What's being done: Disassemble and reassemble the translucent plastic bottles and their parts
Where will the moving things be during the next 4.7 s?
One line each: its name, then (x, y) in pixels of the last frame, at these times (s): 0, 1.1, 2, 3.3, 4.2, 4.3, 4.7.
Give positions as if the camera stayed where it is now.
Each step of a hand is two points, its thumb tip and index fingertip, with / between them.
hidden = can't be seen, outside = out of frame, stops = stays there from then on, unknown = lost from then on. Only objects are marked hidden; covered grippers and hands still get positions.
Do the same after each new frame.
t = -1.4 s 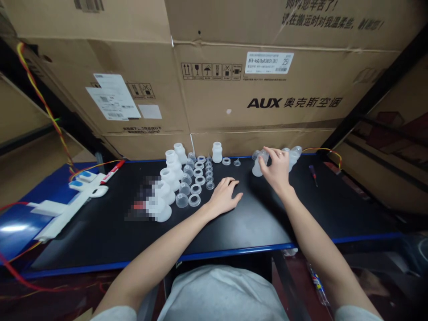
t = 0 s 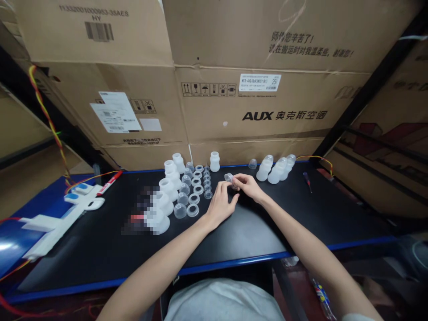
translucent screw ring: (228, 177) (227, 179) (232, 181) (226, 185) (220, 183) (221, 183) (214, 176)
clear bottle nipple: (235, 181) (230, 178) (235, 177) (227, 182) (217, 181) hidden hidden
left hand: (235, 193)/(233, 184) (231, 184)/(229, 180) (240, 196)/(237, 179) (226, 184)/(223, 191) (218, 184)/(215, 186) (219, 186)/(212, 190) (218, 175)/(218, 172)
right hand: (232, 178)/(230, 180) (232, 177)/(229, 175) (234, 178)/(228, 180) (228, 183)/(232, 193) (227, 175)/(224, 164) (219, 173)/(223, 162) (218, 166)/(221, 162)

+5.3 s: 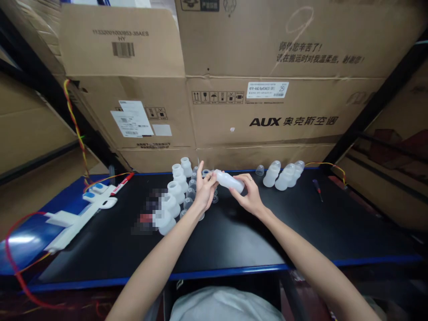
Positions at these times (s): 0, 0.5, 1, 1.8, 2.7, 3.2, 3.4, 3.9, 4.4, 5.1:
translucent bottle body: (231, 183) (233, 180) (233, 182) (236, 186) (230, 187) (224, 191) (226, 196) (225, 197) (226, 196) (237, 198)
translucent screw ring: (217, 176) (222, 176) (221, 177) (225, 175) (219, 177) (227, 178) (231, 183) (229, 185) (233, 185) (240, 186)
clear bottle nipple: hidden (218, 175) (216, 174) (220, 169) (213, 171) (229, 170) (233, 175) (232, 177) (237, 180) hidden
clear dome cap: (259, 170) (259, 170) (259, 170) (259, 170) (259, 170) (259, 170) (260, 169) (243, 181) (237, 180) (242, 180)
left hand: (215, 172)/(206, 161) (222, 175)/(218, 171) (222, 177)/(218, 172) (227, 179)/(225, 173) (219, 177)/(222, 174) (223, 178)/(225, 176) (226, 182)/(232, 186) (226, 182)/(229, 185) (233, 187)/(231, 186) (237, 188)/(238, 183)
right hand: (231, 187)/(233, 178) (239, 186)/(228, 184) (234, 188)/(233, 178) (239, 176)/(233, 183) (229, 189)/(225, 189) (237, 179)/(235, 178) (249, 174)/(253, 164) (241, 178)/(239, 177) (237, 180)/(236, 175) (240, 179)/(237, 174)

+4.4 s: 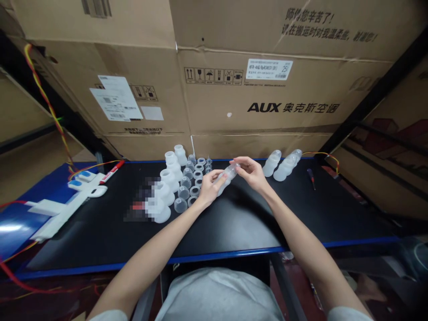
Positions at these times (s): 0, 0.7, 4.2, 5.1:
translucent bottle body: (221, 184) (233, 186) (259, 161) (259, 161)
clear dome cap: (234, 168) (239, 168) (263, 149) (263, 149)
translucent screw ring: (194, 203) (194, 203) hidden (222, 172)
left hand: (229, 175)/(228, 174) (233, 176)/(234, 171) (213, 203)/(212, 199) (227, 176)/(222, 169)
right hand: (234, 168)/(233, 163) (236, 167)/(234, 162) (212, 191)/(209, 185) (225, 175)/(229, 163)

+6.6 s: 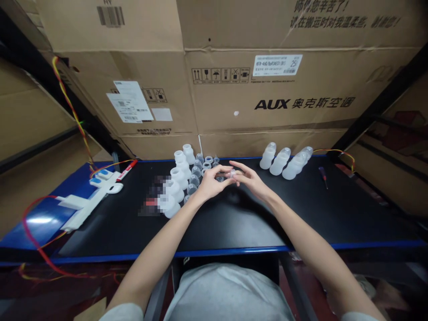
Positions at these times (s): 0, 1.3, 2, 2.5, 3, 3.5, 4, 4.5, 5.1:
translucent screw ring: (232, 176) (223, 195) (233, 175) (226, 174) (234, 185) (239, 173) (234, 173) (226, 183) (225, 175)
clear bottle nipple: (233, 173) (223, 192) (238, 172) (230, 167) (235, 167) (240, 166) (239, 168) (227, 178) (219, 172)
translucent bottle body: (170, 207) (167, 206) (220, 183) (218, 188) (223, 192) (235, 189) (225, 185) (225, 192) (235, 181)
clear dome cap: (188, 201) (188, 201) (188, 201) (188, 201) (188, 201) (188, 201) (188, 201) (191, 209) (212, 172)
left hand: (236, 179)/(232, 173) (171, 204)/(159, 202) (232, 188)/(229, 179) (226, 187)/(225, 188) (230, 194)/(228, 181) (235, 199)/(229, 177) (234, 196)/(223, 183) (193, 209)/(189, 201) (219, 175)/(214, 165)
right hand: (233, 178)/(229, 161) (220, 198)/(218, 192) (238, 179)/(232, 171) (234, 179)/(238, 179) (227, 178)/(239, 187) (234, 172)/(237, 171) (234, 175)/(236, 163) (224, 187)/(227, 170) (226, 187)/(227, 171)

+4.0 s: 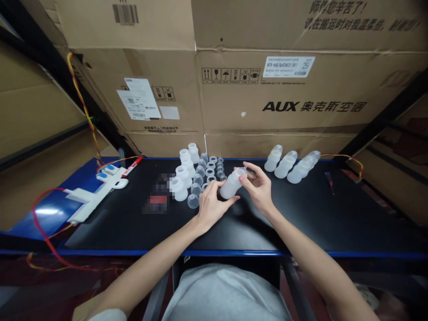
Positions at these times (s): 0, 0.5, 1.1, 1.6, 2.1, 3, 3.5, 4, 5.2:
translucent screw ring: (240, 175) (231, 184) (230, 176) (232, 172) (231, 181) hidden hidden hidden hidden
clear bottle nipple: (245, 169) (232, 180) (224, 172) hidden hidden hidden hidden hidden hidden
translucent bottle body: (231, 186) (233, 192) (246, 181) (255, 176) (250, 192) (256, 168) (260, 165) stops
clear dome cap: (193, 202) (195, 208) (220, 172) (229, 170) (227, 177) (260, 156) (262, 154) stops
translucent screw ring: (205, 187) (205, 187) (205, 187) (205, 187) (205, 187) (205, 187) (215, 180) (224, 172) (228, 176)
clear bottle nipple: (221, 177) (221, 177) (221, 177) (221, 177) (221, 177) (221, 177) (221, 177) (230, 175) (230, 175)
left hand: (239, 197)/(227, 184) (196, 209)/(193, 200) (225, 175)/(220, 165) (234, 174)/(232, 166) (232, 185)/(234, 174) (238, 192)/(240, 188) (216, 188)/(212, 185) (228, 178)/(228, 178) (230, 180)/(228, 170)
right hand: (240, 177)/(241, 164) (229, 188)/(232, 171) (231, 189)/(232, 172) (236, 185)/(242, 164) (239, 188)/(229, 174) (252, 172)/(258, 163) (232, 179)/(234, 174) (227, 177)/(227, 172) (232, 178)/(229, 165)

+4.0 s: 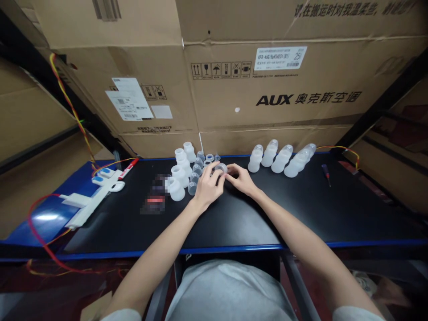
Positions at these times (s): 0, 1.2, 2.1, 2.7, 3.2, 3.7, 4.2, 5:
translucent screw ring: (219, 169) (223, 173) (228, 178) (232, 177) (228, 188) (242, 177) (238, 181) (239, 161)
clear bottle nipple: (225, 172) (225, 172) (230, 174) (230, 176) (228, 185) (242, 175) (238, 178) (244, 160)
translucent bottle body: (175, 189) (175, 189) (175, 189) (175, 189) (175, 189) (175, 189) (176, 189) (222, 169)
left hand: (224, 175)/(225, 175) (227, 177)/(224, 167) (234, 186)/(229, 172) (224, 176)/(226, 176) (227, 180)/(228, 182) (210, 173)/(213, 168) (184, 168)/(168, 157) (233, 174)/(229, 165)
right hand: (224, 174)/(223, 169) (228, 174)/(225, 162) (232, 179)/(226, 159) (233, 173)/(231, 170) (231, 182)/(226, 172) (242, 175)/(235, 165) (238, 181)/(232, 171) (242, 164)/(241, 160)

